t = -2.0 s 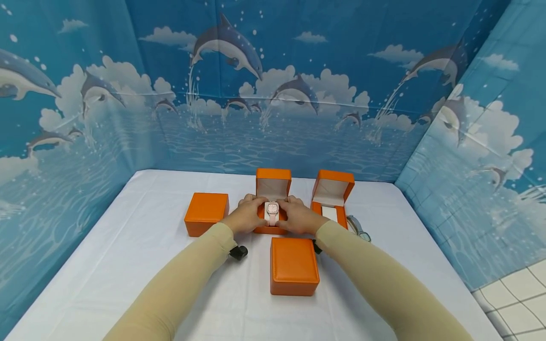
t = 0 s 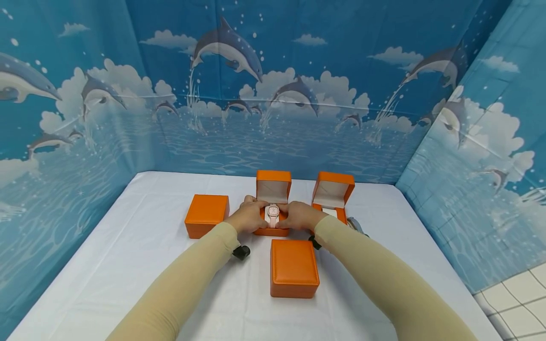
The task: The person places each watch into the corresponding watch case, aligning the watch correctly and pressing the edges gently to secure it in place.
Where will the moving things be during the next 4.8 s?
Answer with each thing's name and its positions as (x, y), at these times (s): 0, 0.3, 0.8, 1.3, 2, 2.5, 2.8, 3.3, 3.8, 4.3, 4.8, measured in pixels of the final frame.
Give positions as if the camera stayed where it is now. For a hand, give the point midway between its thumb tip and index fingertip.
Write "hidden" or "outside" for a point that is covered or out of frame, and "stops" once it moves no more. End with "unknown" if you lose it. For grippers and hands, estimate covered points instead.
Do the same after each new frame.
left hand: (278, 214) (278, 214) (278, 214) (278, 214) (279, 214) (279, 214) (279, 214) (279, 214) (272, 201) (269, 174) (270, 174)
right hand: (283, 215) (283, 215) (283, 215) (284, 215) (283, 215) (283, 215) (284, 214) (284, 215) (293, 207) (297, 173) (295, 175)

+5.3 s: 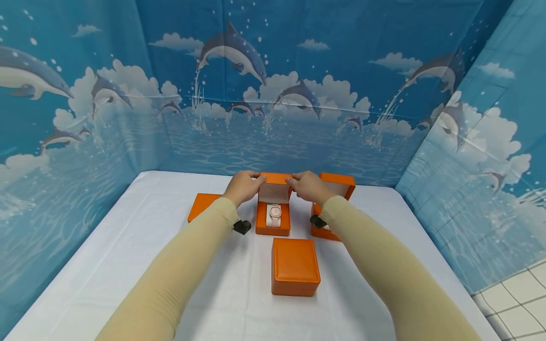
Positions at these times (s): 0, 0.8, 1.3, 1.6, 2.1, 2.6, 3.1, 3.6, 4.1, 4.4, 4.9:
orange watch case: (274, 202) (274, 202) (274, 203) (274, 204) (274, 205) (273, 206) (273, 206) (273, 208) (273, 211) stops
left hand: (272, 176) (273, 180) (273, 183) (274, 186) (273, 189) (273, 191) (272, 193) (272, 197) (271, 202) (271, 207) (269, 215)
right hand: (297, 177) (297, 181) (297, 184) (297, 186) (295, 191) (295, 194) (294, 196) (295, 200) (295, 205) (294, 210) (295, 217)

